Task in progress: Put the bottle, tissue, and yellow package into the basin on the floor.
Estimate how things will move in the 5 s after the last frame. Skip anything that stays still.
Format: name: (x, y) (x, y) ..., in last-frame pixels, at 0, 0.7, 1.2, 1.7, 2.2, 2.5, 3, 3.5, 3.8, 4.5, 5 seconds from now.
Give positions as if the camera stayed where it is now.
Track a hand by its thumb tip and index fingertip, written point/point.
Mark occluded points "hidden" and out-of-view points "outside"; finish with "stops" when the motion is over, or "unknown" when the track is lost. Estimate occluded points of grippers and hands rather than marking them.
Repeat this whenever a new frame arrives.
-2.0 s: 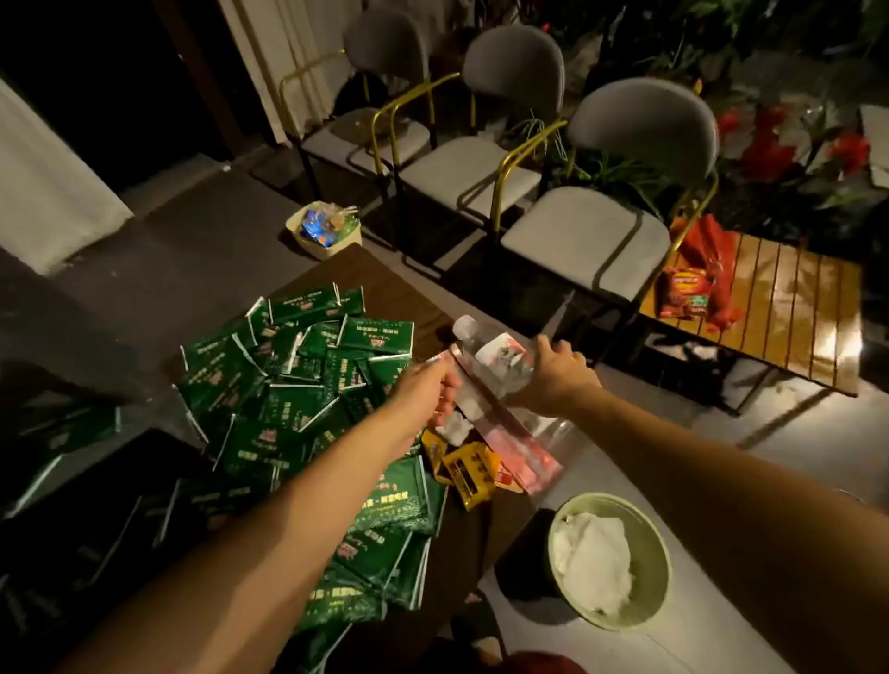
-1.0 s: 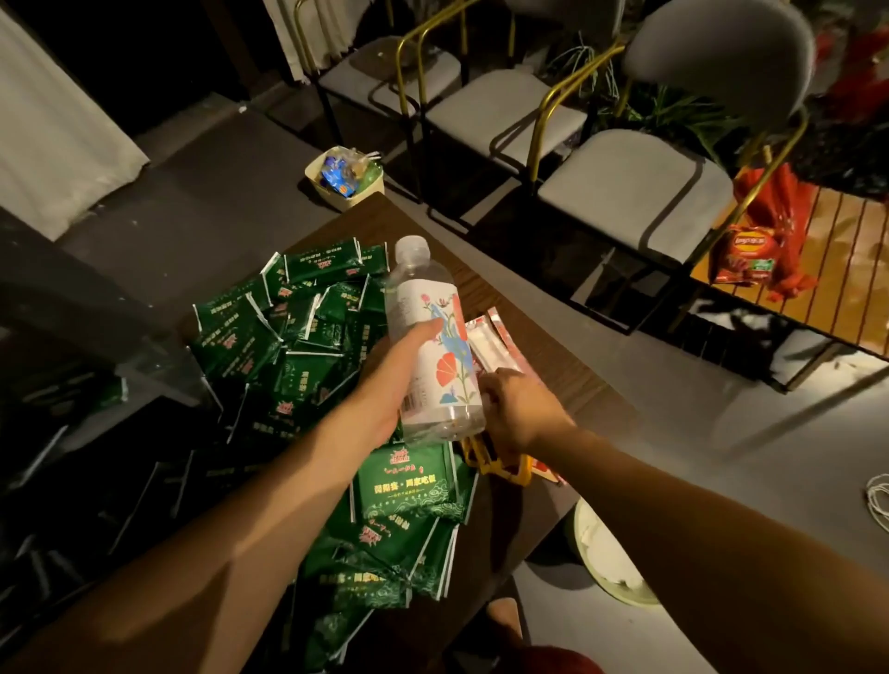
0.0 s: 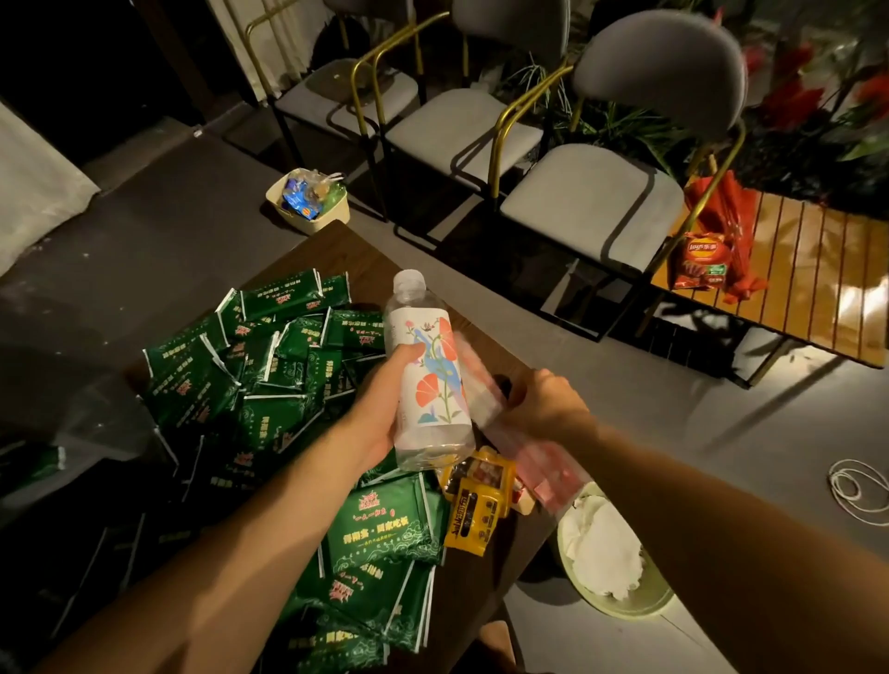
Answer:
clear plastic bottle with floral label: (428, 375) (651, 408) (650, 562) (618, 550) (613, 556) stops
long pink and clear wrapper: (525, 442) (678, 522) (661, 651) (637, 597) stops
yellow snack packages: (478, 500) (478, 500) (478, 500) (478, 500) (478, 500) (478, 500) (483, 486) (476, 468) (495, 429) (525, 377) (565, 362)
small beige and red sachet: hidden (437, 392) (437, 392) (437, 392) (437, 392) (437, 392) (437, 392) (437, 392) (437, 392) (475, 387) (526, 383)
left hand: (424, 349)/(440, 361) (692, 386)/(655, 393) (683, 528)/(663, 553) (630, 542)/(606, 535) (660, 540)/(669, 549) (658, 527)/(670, 539) (492, 517)/(504, 515) (453, 482)/(450, 455) (442, 424)/(446, 412) (478, 384)/(473, 357) (527, 344)/(549, 356)
right hand: (493, 416)/(506, 400) (696, 383)/(648, 405) (683, 542)/(659, 557) (664, 561)/(651, 566) (715, 571)/(694, 570) (705, 542)/(681, 543) (500, 530)/(528, 477) (488, 475)/(503, 439) (511, 444)/(516, 434) (526, 393)/(530, 387) (560, 381)/(551, 371)

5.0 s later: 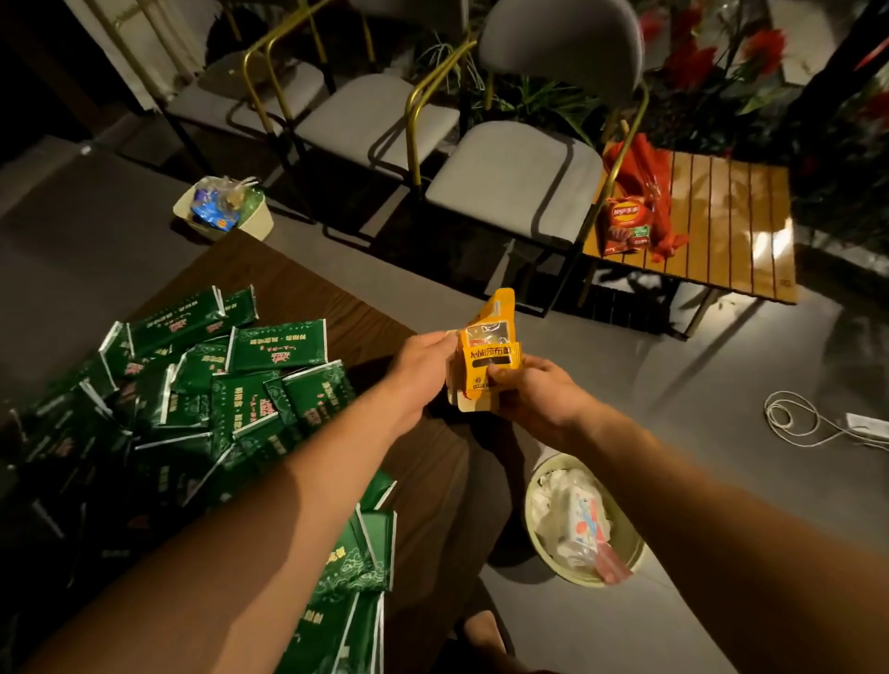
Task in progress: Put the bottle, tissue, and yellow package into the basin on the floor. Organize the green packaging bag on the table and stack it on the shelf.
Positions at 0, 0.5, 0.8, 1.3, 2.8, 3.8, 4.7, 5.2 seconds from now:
yellow snack packages: (489, 350) (637, 435) (614, 520) (577, 508) outside hidden hidden hidden
left hand: (449, 337)/(473, 346) (622, 455)/(621, 446) (617, 531)/(607, 532) (561, 524)/(569, 517) (312, 349)/(340, 403) unknown
right hand: (489, 370)/(480, 362) (633, 477)/(621, 459) (622, 549)/(631, 545) (568, 522)/(581, 525) (441, 363)/(431, 403) unknown

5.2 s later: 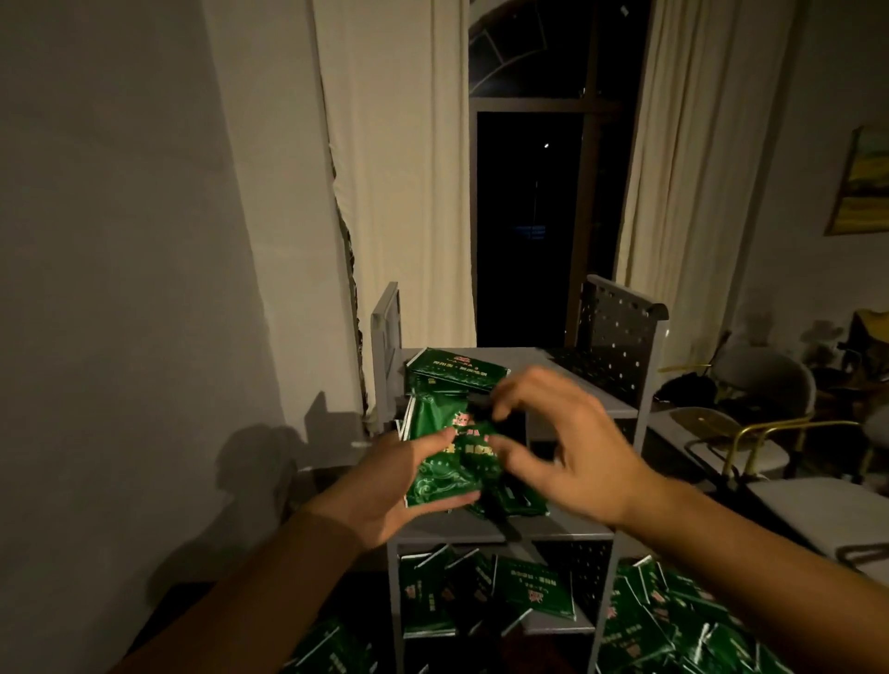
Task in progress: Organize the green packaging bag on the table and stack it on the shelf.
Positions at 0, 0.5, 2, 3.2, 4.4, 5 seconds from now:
stack of green packets: (447, 445) (439, 481) (506, 355) (477, 362) (415, 356) (417, 353)
left hand: (472, 433)/(457, 435) (432, 473)/(398, 449) (520, 355)/(464, 343) (465, 381)/(466, 365) (475, 416)/(443, 411) (471, 407)/(446, 394)
right hand: (498, 439)/(495, 424) (395, 393)/(440, 359) (534, 373)/(531, 344) (487, 346)/(504, 352) (445, 383)/(443, 348) (480, 358)/(471, 350)

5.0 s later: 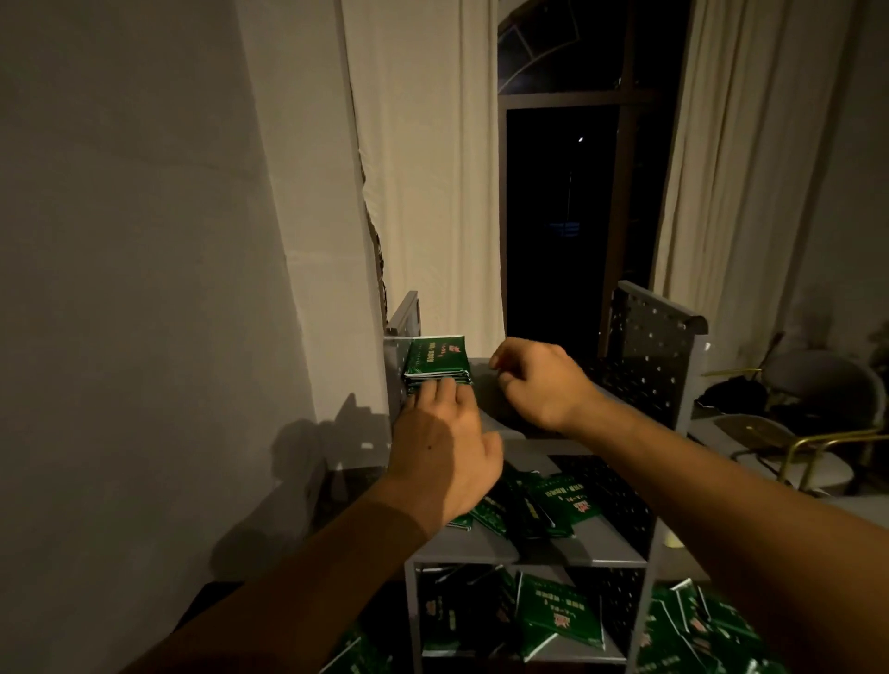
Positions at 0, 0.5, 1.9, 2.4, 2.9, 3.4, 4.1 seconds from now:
stack of green packets: (531, 504) (531, 504) (522, 535) (535, 582) (516, 608) (489, 622) (492, 599)
left hand: (488, 427)/(464, 410) (492, 511)/(487, 526) (487, 502)/(517, 541) (530, 586)/(529, 572) (502, 610)/(501, 579) (481, 619)/(486, 611) (454, 584)/(483, 594)
right hand: (501, 372)/(491, 363) (548, 544)/(550, 555) (581, 602)/(551, 565) (557, 618)/(563, 567) (519, 566)/(537, 535) (437, 521)/(458, 486) (570, 606)/(536, 576)

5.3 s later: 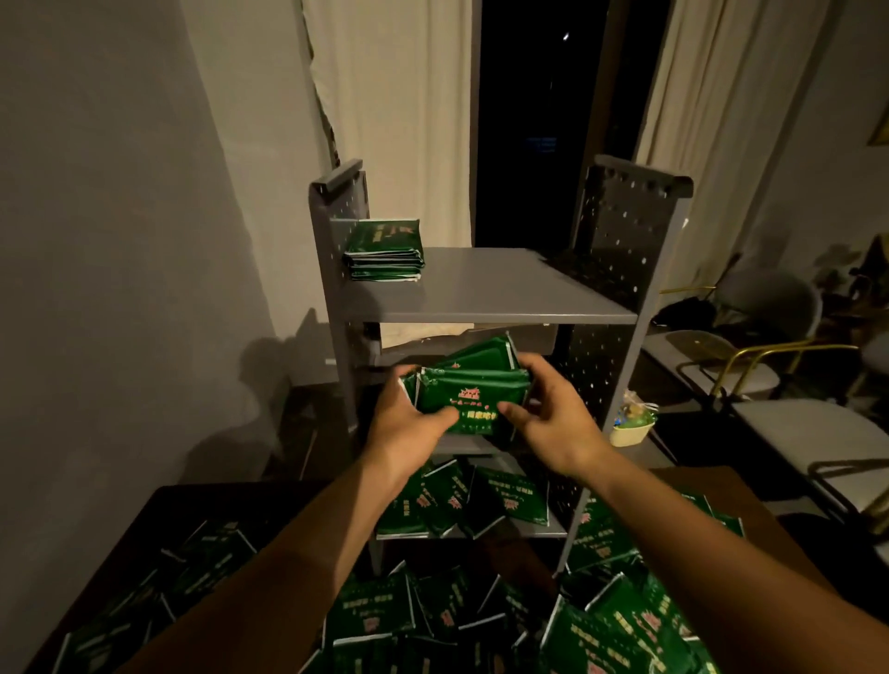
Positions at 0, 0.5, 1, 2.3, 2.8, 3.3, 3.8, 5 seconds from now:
stack of green packets: (469, 392) (463, 401) (462, 386) (393, 372) stops
stack of green packets: (463, 500) (463, 500) (463, 500) (463, 500) (463, 500) (463, 500) (444, 522) (431, 669)
left hand: (453, 414)/(431, 377) (437, 402)/(415, 367) (464, 429)/(461, 402) (441, 463)/(419, 416) (439, 455)/(432, 411) (425, 513)/(436, 501) (434, 539)/(436, 496) (410, 629)/(409, 613)
right hand: (503, 403)/(498, 357) (494, 412)/(484, 364) (479, 383)/(494, 385) (428, 417)/(422, 413) (455, 424)/(451, 406) (508, 511)/(508, 504) (458, 557)/(492, 477) (487, 662)/(486, 623)

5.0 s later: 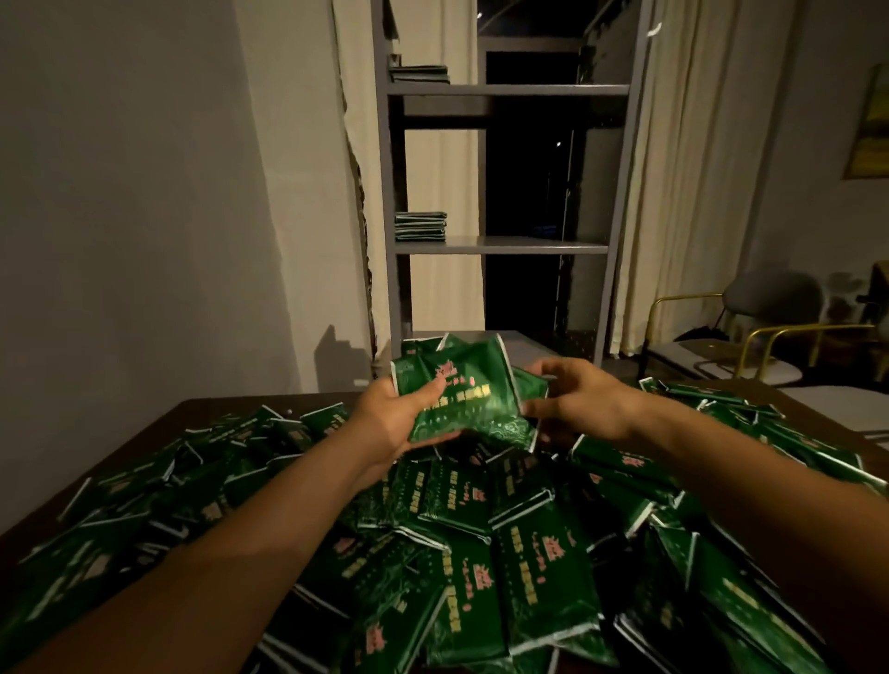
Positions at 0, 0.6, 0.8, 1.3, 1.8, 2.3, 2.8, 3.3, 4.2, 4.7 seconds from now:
stack of green packets: (465, 393) (453, 415) (445, 425) (433, 423) (469, 369) (485, 362) (497, 373) (492, 321) (483, 340) (431, 342)
left hand: (442, 385)/(441, 387) (432, 399)/(434, 395) (422, 407)/(423, 407) (411, 404)/(422, 406) (423, 388)/(425, 382) (460, 370)/(430, 367) (498, 370)/(484, 368) (457, 326)/(449, 303) (457, 319)/(442, 280) (453, 398)/(451, 391)
right hand: (520, 409)/(518, 390) (511, 360)/(497, 361) (458, 358)/(454, 337) (430, 371)/(424, 351) (514, 340)/(498, 332) (548, 346)/(537, 351) (531, 370)/(529, 334) (514, 324)/(514, 305) (498, 339)/(500, 327) (439, 339)/(465, 342)

